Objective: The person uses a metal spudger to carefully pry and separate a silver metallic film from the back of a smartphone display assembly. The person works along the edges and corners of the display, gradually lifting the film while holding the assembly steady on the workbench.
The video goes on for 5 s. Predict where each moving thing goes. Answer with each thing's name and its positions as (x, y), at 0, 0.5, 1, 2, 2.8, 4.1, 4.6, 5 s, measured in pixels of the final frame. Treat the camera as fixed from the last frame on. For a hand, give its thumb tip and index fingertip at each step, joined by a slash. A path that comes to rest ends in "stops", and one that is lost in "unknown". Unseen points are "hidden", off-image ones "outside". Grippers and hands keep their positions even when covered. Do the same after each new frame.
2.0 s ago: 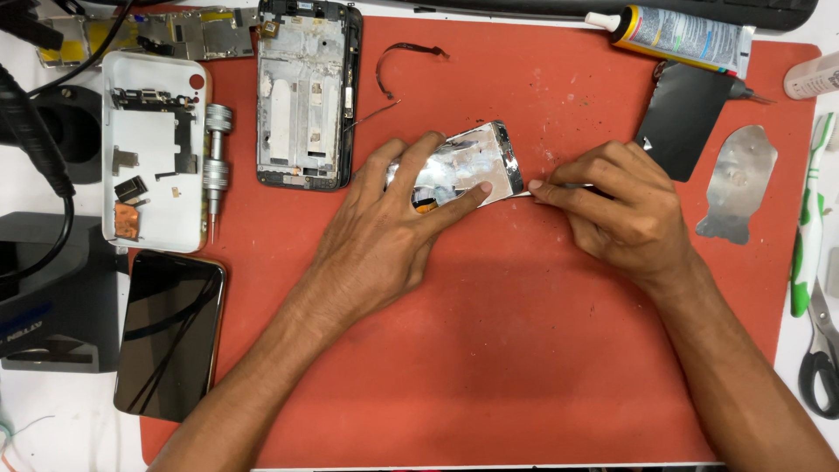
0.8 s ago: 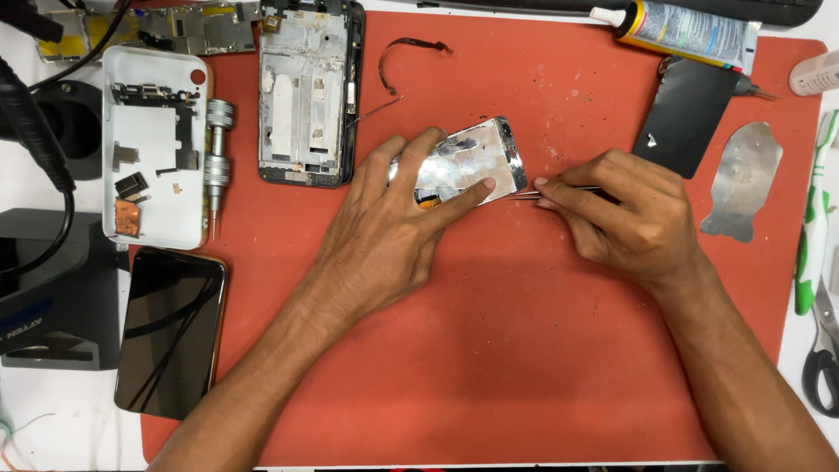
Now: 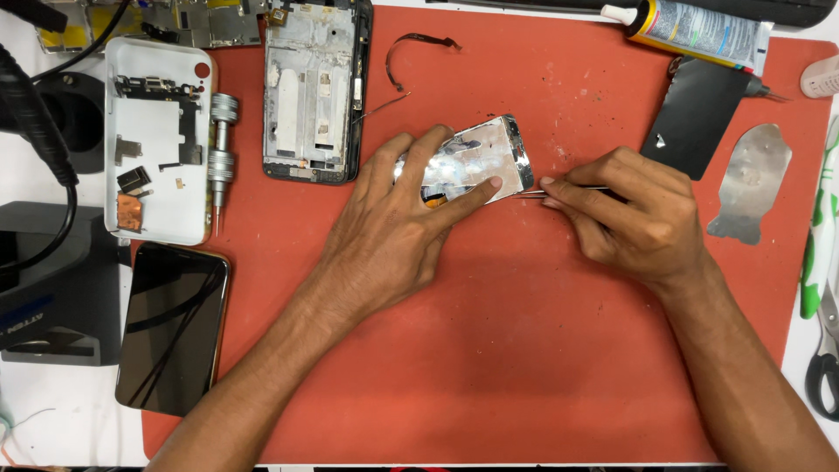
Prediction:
metal tweezers: (540, 194) (540, 194) (539, 213) (536, 199) (531, 200) (526, 225) (524, 236) (642, 150)
left hand: (421, 217)/(496, 180) (418, 216)/(495, 179) (415, 219)/(497, 177) (431, 214)/(493, 175) (433, 210)/(494, 176) (463, 217)/(497, 185) (473, 222)/(481, 231) (511, 173)/(483, 181)
right hand: (549, 181)/(550, 186) (566, 175)/(553, 191) (559, 194)/(552, 211) (545, 194)/(544, 194) (540, 193)/(537, 201) (538, 220)/(528, 210) (540, 235)/(524, 221) (662, 150)/(632, 147)

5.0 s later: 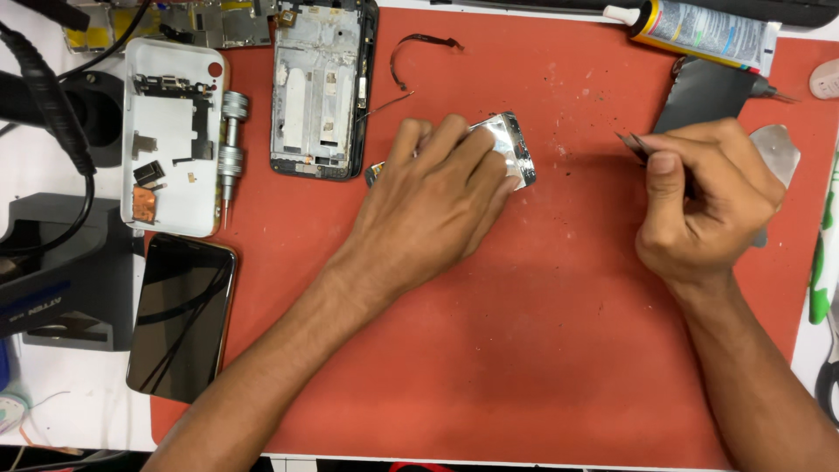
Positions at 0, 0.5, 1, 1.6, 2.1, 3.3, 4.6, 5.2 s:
metal tweezers: (640, 148) (659, 135) (515, 211) (515, 205) (509, 209) (509, 211) (498, 214) (490, 226)
left hand: (508, 170)/(480, 178) (542, 158)/(620, 127) (437, 206)/(432, 169) (395, 217)/(442, 173) (393, 220)/(445, 177) (396, 219)/(445, 175) (423, 213)/(448, 180) (425, 216)/(451, 178)
right hand: (658, 148)/(631, 146) (687, 134)/(658, 128) (528, 199)/(521, 207) (545, 185)/(520, 201) (521, 204)/(517, 212) (525, 201)/(519, 212) (514, 207)/(513, 215) (506, 214)/(501, 212)

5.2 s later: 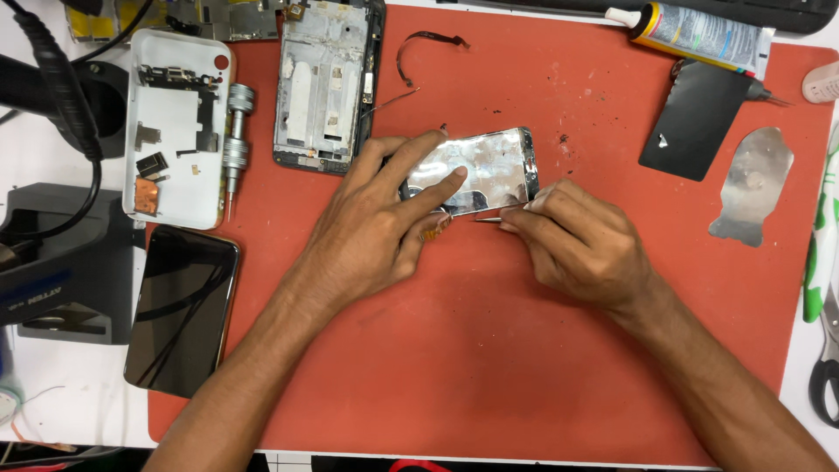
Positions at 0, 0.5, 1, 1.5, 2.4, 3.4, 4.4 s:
metal tweezers: (499, 220) (501, 218) (510, 206) (505, 207) (500, 206) (497, 206) (487, 226)
left hand: (434, 210)/(462, 173) (416, 209)/(457, 168) (411, 212)/(458, 168) (409, 214)/(457, 168) (441, 208)/(466, 180) stops
right hand: (515, 209)/(510, 207) (514, 214)/(514, 214) (517, 200)/(519, 200) (515, 204)/(514, 206) (518, 200)/(512, 205) (511, 194)/(507, 202) (498, 223)/(500, 226)

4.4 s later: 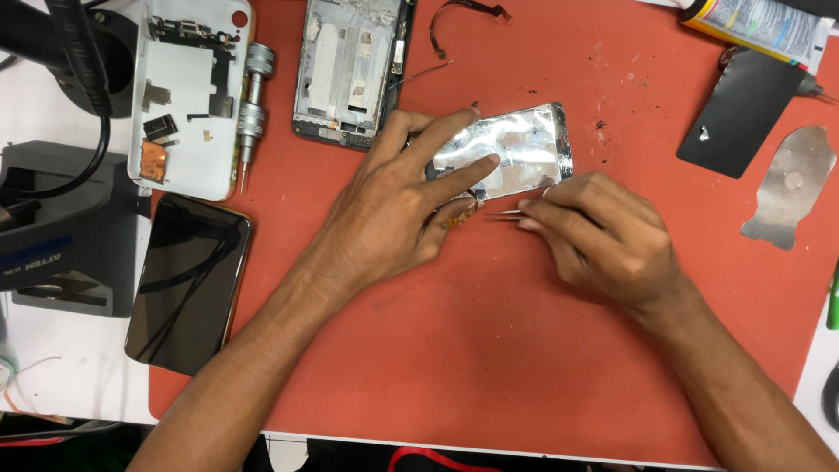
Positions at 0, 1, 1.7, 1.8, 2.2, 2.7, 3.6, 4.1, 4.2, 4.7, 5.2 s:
metal tweezers: (516, 215) (517, 201) (462, 302) (453, 326) (418, 462) (515, 224) (514, 205) (510, 209) (510, 210) (496, 224) (479, 248)
left hand: (469, 196)/(494, 163) (467, 193)/(495, 164) (468, 193)/(493, 167) (464, 192)/(492, 168) (458, 191)/(489, 169) (416, 219)/(495, 167) (455, 215)/(487, 168) (444, 204)/(486, 178) (448, 207)/(486, 177) (446, 205)/(488, 176) (449, 218)/(489, 181)
right hand: (528, 213)/(530, 216) (525, 198)/(531, 198) (485, 299)/(483, 293) (486, 324)/(469, 314) (462, 442)/(439, 442) (520, 228)/(528, 228) (520, 203)/(523, 208) (519, 202)/(520, 212) (520, 203)/(520, 213) (505, 215)/(511, 219) (495, 241)/(498, 245)

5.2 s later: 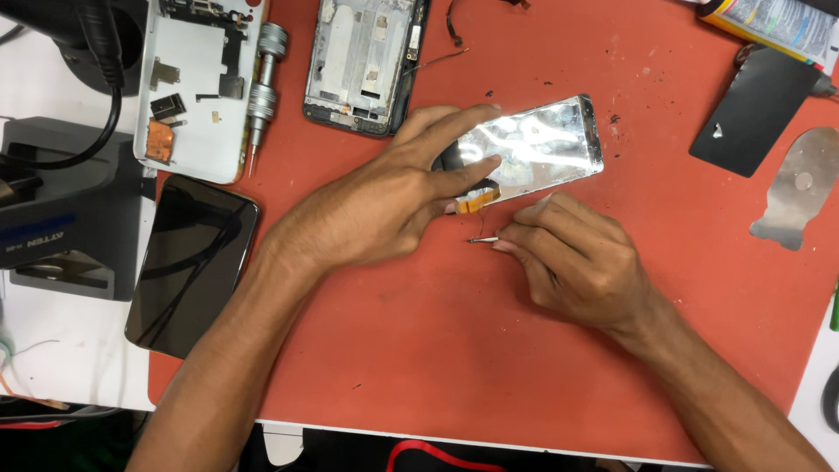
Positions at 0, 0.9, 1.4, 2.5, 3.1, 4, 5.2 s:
metal tweezers: (490, 240) (520, 207) (517, 204) (524, 197) (519, 201) (507, 214) (522, 205)
left hand: (459, 209)/(502, 173) (449, 196)/(498, 167) (440, 188)/(497, 172) (446, 192)/(502, 168) (446, 193)/(501, 164) (441, 188)/(506, 167) (459, 196)/(499, 167)
right hand: (507, 233)/(509, 237) (527, 201)/(534, 206) (527, 201)/(525, 211) (539, 185)/(535, 191) (532, 185)/(529, 193) (528, 208)/(530, 216) (530, 204)/(533, 196)

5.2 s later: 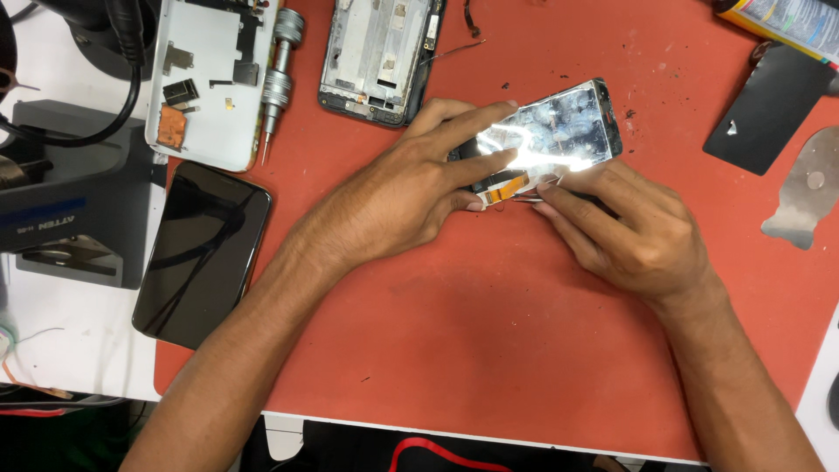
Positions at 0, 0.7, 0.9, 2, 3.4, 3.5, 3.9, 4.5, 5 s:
metal tweezers: (536, 198) (532, 198) (526, 207) (536, 198) (547, 196) (543, 197) (537, 197) (535, 200) (520, 215)
right hand: (545, 197)/(548, 189) (542, 199)/(546, 197) (536, 209)/(543, 207) (544, 194)/(550, 200) (549, 194)/(559, 195) (548, 193)/(556, 193) (542, 196)/(551, 196) (541, 197)/(549, 200) (528, 212)/(541, 215)

